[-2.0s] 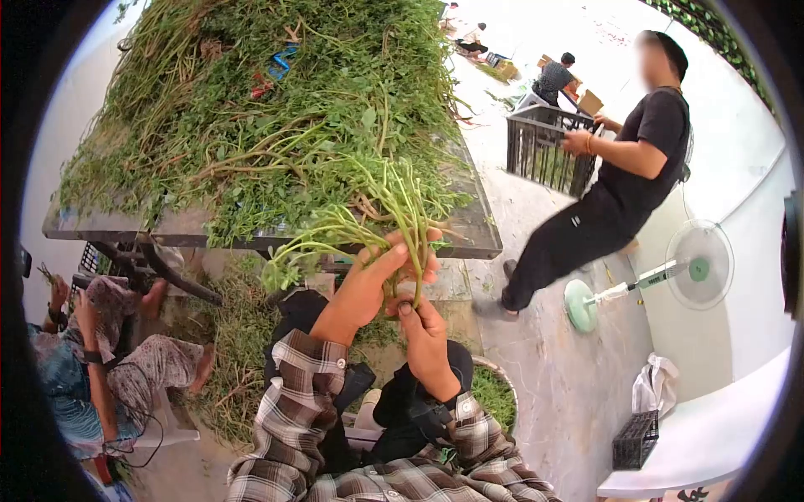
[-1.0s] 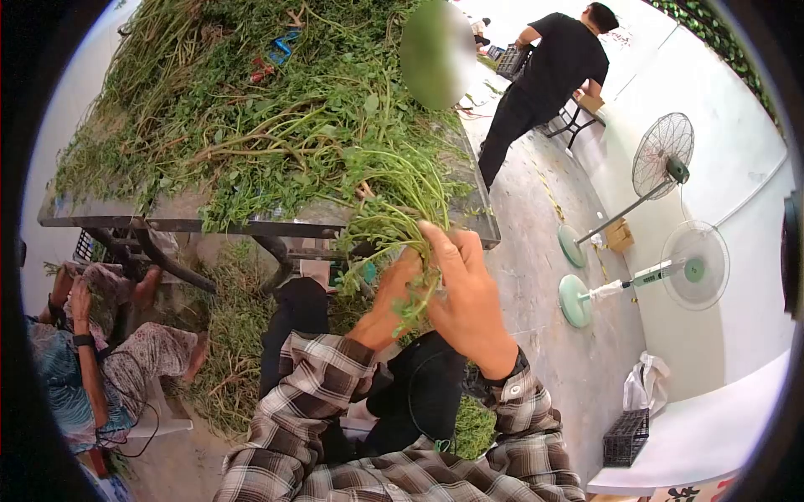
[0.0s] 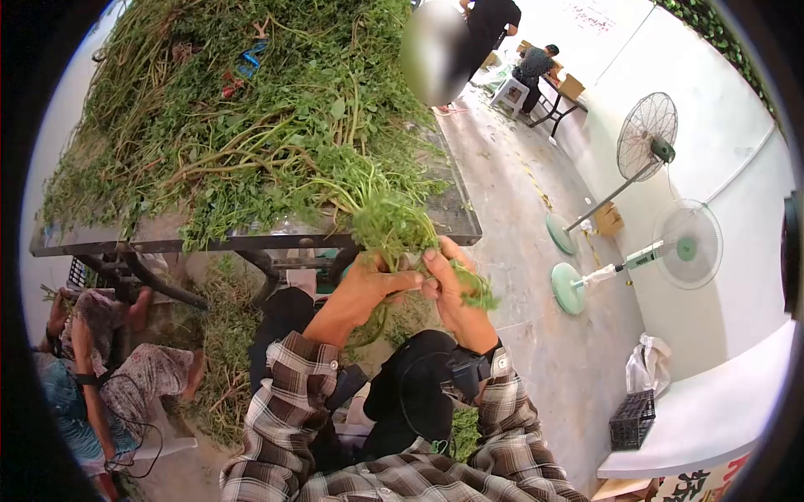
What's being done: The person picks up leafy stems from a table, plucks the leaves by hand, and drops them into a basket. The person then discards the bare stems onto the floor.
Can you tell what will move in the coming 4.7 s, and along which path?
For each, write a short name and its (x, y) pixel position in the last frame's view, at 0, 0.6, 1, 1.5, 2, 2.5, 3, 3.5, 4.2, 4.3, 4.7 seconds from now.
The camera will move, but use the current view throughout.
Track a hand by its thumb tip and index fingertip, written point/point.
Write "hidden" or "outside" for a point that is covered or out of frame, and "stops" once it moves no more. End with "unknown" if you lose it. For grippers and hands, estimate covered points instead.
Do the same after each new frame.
bunch of green stems: (389, 236) (383, 235) (383, 235) (389, 237) (359, 229) (364, 225) (362, 229) (371, 231) (346, 227) (345, 229) (355, 232)
handful of green leaves: (475, 289) (439, 272) (452, 253) (461, 257) (441, 249) (401, 236) (433, 230) (442, 220) (484, 252) (508, 281) hidden
left hand: (420, 271)/(418, 252) (420, 266)/(419, 259) (415, 276)/(417, 269) (423, 271)/(421, 281) (393, 258)/(393, 268) (392, 262)/(397, 271) (399, 260)/(399, 264) (407, 263)/(402, 272) (382, 243)/(386, 261) (379, 241)/(385, 259) (388, 241)/(397, 259)
right hand: (427, 249)/(420, 240) (428, 252)/(426, 243) (445, 243)/(434, 242) (437, 232)/(430, 242) (417, 253)/(427, 221) (388, 247)/(393, 218) (412, 245)/(402, 246) (425, 228)/(416, 243) (464, 260)/(460, 270) (487, 288)/(485, 296) (503, 385)/(513, 375)

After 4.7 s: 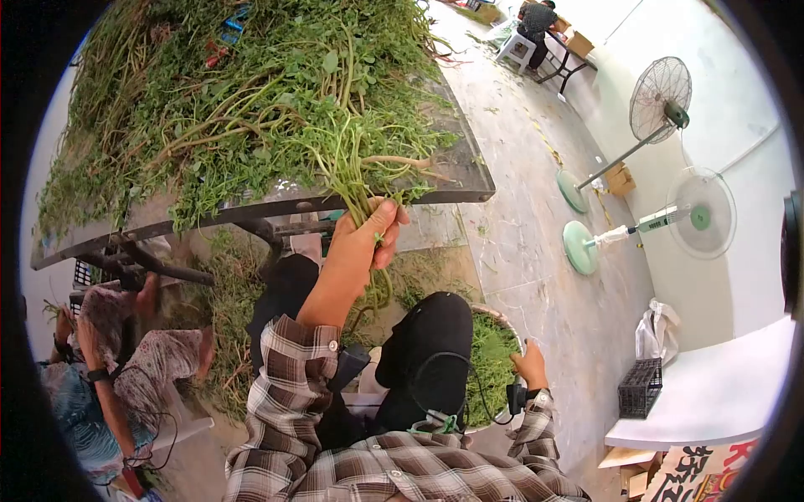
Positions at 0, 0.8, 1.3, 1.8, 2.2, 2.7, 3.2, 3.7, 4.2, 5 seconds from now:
bunch of green stems: (354, 192) (353, 191) (355, 189) (341, 189) (346, 177) (356, 184) (364, 182) (367, 189) (360, 177) (275, 172)
left hand: (392, 200)/(403, 220) (380, 204)/(391, 219) (384, 206)/(392, 227) (375, 203)/(384, 222) (382, 216)/(391, 204) (384, 208)/(388, 211) (405, 236)/(402, 215) (394, 211)/(408, 209) (388, 205)/(399, 206) (322, 176)/(340, 172)
right hand: (517, 350)/(527, 339) (419, 200)/(415, 198) (378, 198)/(375, 196) (440, 162)/(430, 176) (356, 200)/(359, 191) (415, 158)/(402, 168) (379, 180)/(380, 171) (404, 209)/(394, 201) (408, 182)/(402, 155) (437, 140)/(429, 127)

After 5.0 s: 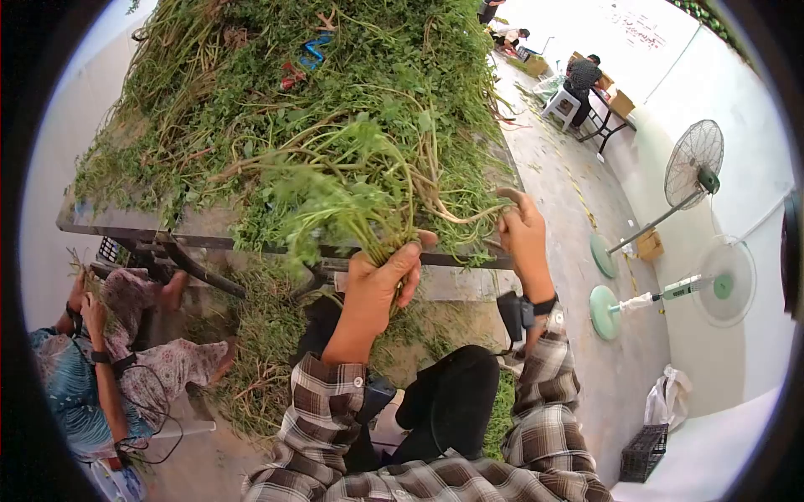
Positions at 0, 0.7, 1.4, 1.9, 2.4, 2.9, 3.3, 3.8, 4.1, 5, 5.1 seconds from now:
bunch of green stems: (367, 226) (433, 248) (449, 257) (454, 262) (460, 281) (467, 281) (462, 286) (471, 296) (471, 299) (503, 316) (508, 320)
handful of green leaves: hidden hidden (501, 279) (533, 260) (573, 338) hidden hidden hidden hidden hidden hidden
handful of green leaves: hidden hidden hidden hidden hidden hidden (492, 302) (530, 294) (515, 321) (541, 283) (547, 292)
left hand: (416, 241)/(427, 237) (476, 288)/(473, 300) (464, 287)/(463, 291) (477, 293)/(476, 300) (485, 301)/(489, 315) (489, 307)/(492, 312) (467, 320)/(471, 314) (476, 320)/(487, 308) (481, 316)/(494, 304) (490, 319)/(491, 334) (498, 326)/(497, 342)
right hand: (506, 213)/(499, 198) (476, 271)/(494, 238) (481, 282)/(479, 255) (517, 254)/(509, 279) (559, 333)/(551, 350) (529, 353)/(540, 324) (471, 305)/(478, 276) (503, 302)/(494, 292) (498, 331)/(500, 290) (534, 288)/(524, 308) (544, 300)/(535, 317)

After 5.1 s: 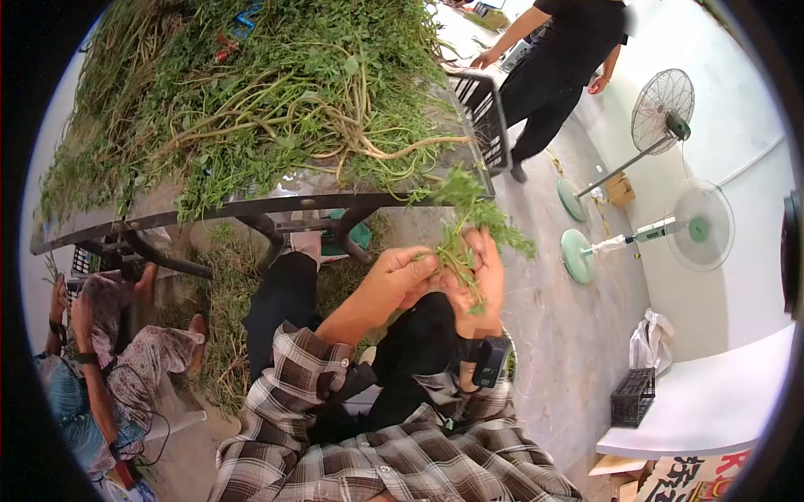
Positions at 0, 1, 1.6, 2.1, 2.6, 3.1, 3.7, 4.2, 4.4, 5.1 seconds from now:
bunch of green stems: (450, 254) (416, 258) (399, 266) (372, 275) (381, 254) (482, 251) (480, 259) (458, 279) (458, 286) (491, 288)
handful of green leaves: (492, 222) (463, 244) (508, 237) hidden hidden hidden hidden hidden hidden hidden
left hand: (435, 259)/(438, 278) (441, 280)/(441, 285) (391, 226)/(403, 248) (353, 204)/(371, 217) (349, 202)/(386, 204) (440, 285)/(439, 264) (448, 292)/(440, 292) (447, 298)/(440, 286) (419, 263)/(409, 258) (441, 288)/(439, 284)
right hand: (490, 231)/(481, 250) (446, 263)/(437, 249) (498, 241)/(493, 263) (506, 343)/(508, 331) (388, 319)/(386, 303) (470, 270)/(456, 277) (490, 279)/(467, 292) (439, 316)/(433, 304) (437, 323)/(434, 324) (465, 317)/(460, 323)

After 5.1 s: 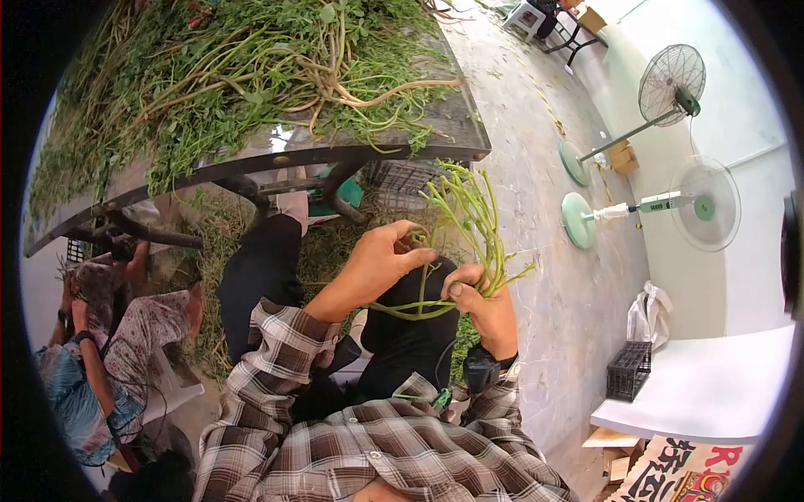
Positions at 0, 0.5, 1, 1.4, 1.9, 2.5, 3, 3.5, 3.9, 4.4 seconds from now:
bunch of green stems: (484, 251) (451, 250) (454, 259) (498, 252) (511, 249) (504, 241) (450, 211) (445, 224) (435, 229) (302, 195)
left hand: (427, 250)/(425, 245) (434, 271)/(426, 264) (360, 189)/(357, 198) (382, 276)/(396, 261) (401, 272)/(400, 269) (442, 311)/(446, 286) (437, 270)/(437, 273) (409, 240)/(425, 259) (362, 215)/(374, 243) (310, 183)/(327, 202)
right hand: (453, 284)/(448, 291) (433, 280)/(429, 267) (437, 288)/(438, 285) (469, 275)/(469, 277) (478, 277)/(477, 275) (471, 254)/(468, 244) (444, 252)/(445, 246) (457, 242)/(451, 239) (480, 257)/(465, 270) (545, 268)/(536, 275)

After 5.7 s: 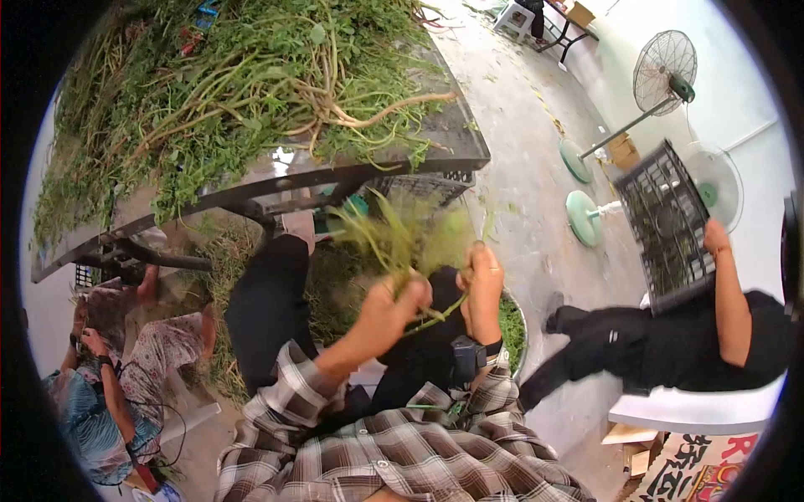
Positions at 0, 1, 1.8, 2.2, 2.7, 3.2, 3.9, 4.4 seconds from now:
bunch of green stems: (408, 257) (426, 266) (433, 272) (375, 244) (399, 246) stops
left hand: (427, 287)/(427, 301) (435, 302)/(431, 318) (432, 306)/(439, 306) (389, 255)/(404, 258) (401, 273)/(397, 290) (412, 282)/(418, 289) (404, 270)/(410, 280) (405, 271)/(409, 276)
right hand: (480, 247)/(467, 257) (435, 265)/(428, 270) (496, 222)/(480, 225) (415, 295)/(399, 285) (405, 299)/(412, 299) (504, 305)/(502, 299) (427, 258)/(421, 258) (420, 267)/(415, 267)

